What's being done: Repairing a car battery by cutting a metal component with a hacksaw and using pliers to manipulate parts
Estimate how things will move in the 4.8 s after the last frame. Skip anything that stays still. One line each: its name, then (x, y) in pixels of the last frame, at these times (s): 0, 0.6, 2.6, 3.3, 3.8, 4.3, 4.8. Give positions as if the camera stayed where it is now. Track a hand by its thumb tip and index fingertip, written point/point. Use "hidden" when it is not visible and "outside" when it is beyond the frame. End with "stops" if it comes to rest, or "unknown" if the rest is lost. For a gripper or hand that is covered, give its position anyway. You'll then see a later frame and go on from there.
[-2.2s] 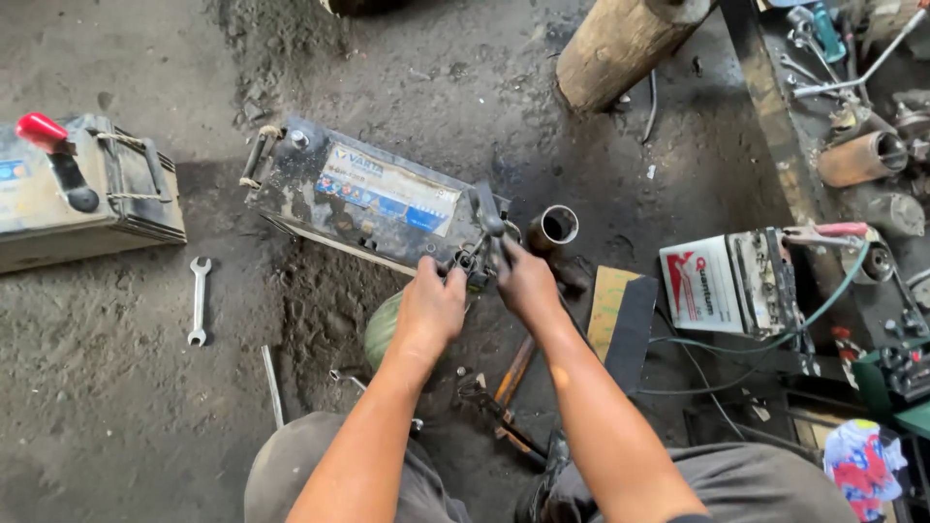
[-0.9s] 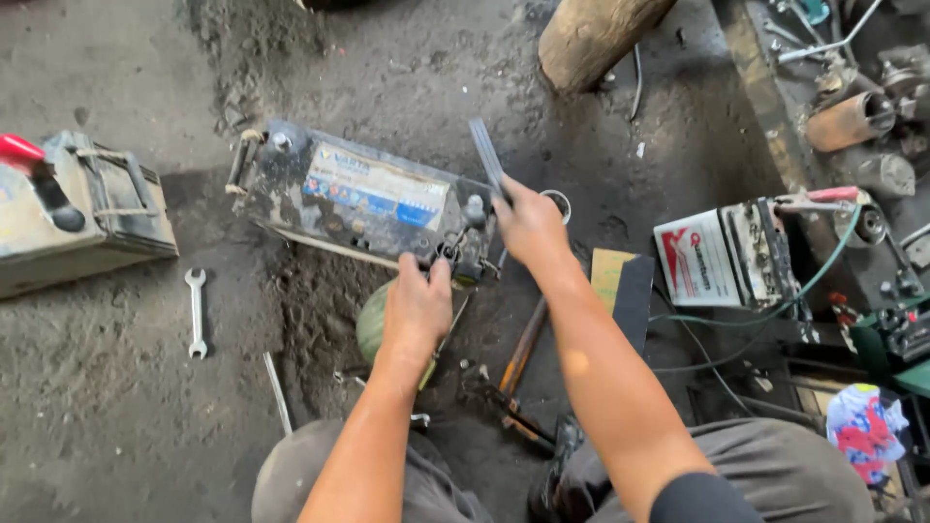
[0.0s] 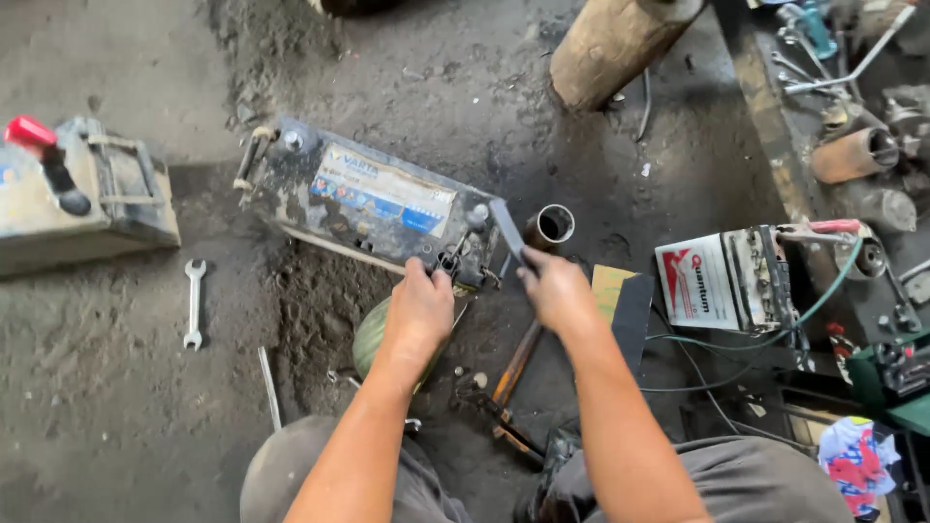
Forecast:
green pump spray bottle: (384, 331) (394, 334) outside outside outside stops
flat metal file: (510, 235) (503, 183) hidden (596, 294) stops
left hand: (436, 268)/(432, 276) (450, 276)/(442, 284) outside outside unknown
right hand: (519, 266)/(519, 241) (511, 220)/(514, 201) (905, 505)/(909, 473) outside outside (742, 376)/(718, 340) (689, 336)/(674, 310)

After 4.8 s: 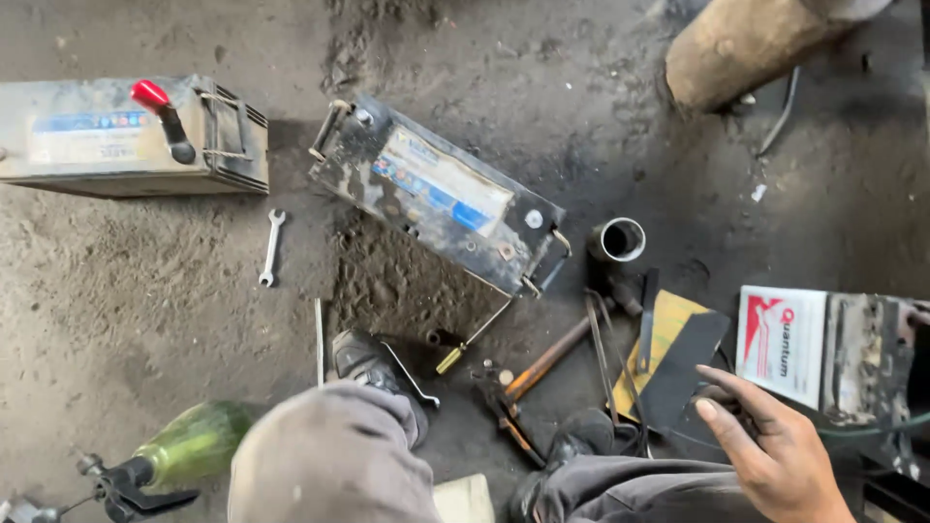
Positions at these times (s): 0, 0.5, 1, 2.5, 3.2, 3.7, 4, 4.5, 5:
left hand: (437, 408)/(428, 406) (338, 383)/(338, 376) outside (357, 315)/(354, 263) (346, 323)/(337, 270) (355, 326)/(350, 270) (367, 328)/(363, 271) (372, 329)/(359, 278) (381, 325)/(374, 270)
right hand: (706, 411)/(701, 376) outside/(812, 499) outside/(790, 521) (635, 436)/(645, 366) (718, 442)/(738, 381) (715, 449)/(729, 386) (712, 447)/(723, 400) (710, 450)/(722, 392) (703, 443)/(722, 383)

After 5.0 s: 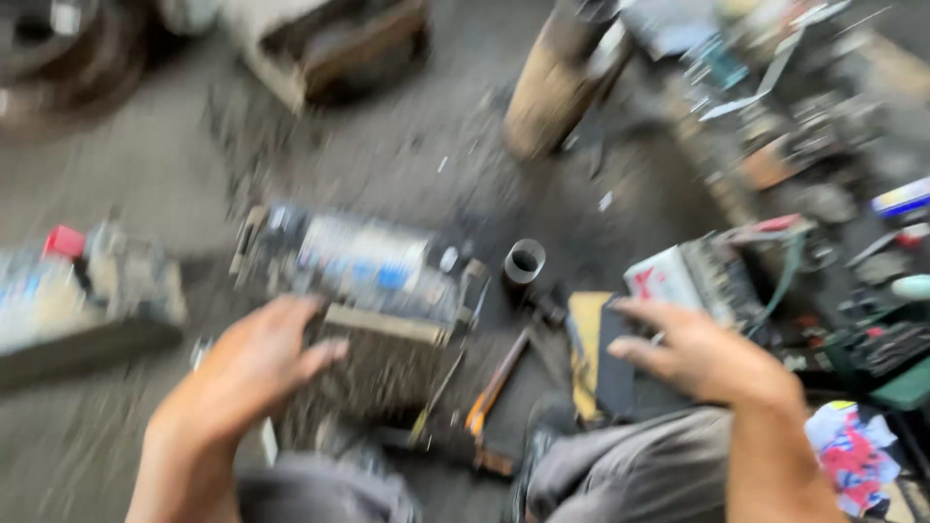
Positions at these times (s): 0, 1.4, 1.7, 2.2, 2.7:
left hand: (341, 351)/(321, 313) (372, 348)/(352, 339) (338, 345)/(316, 327) (338, 359)/(315, 321) (370, 327)/(358, 295)
right hand: (619, 350)/(615, 308) (623, 335)/(620, 314) (575, 316)/(584, 306) (553, 367)/(569, 367) (559, 352)/(569, 353)

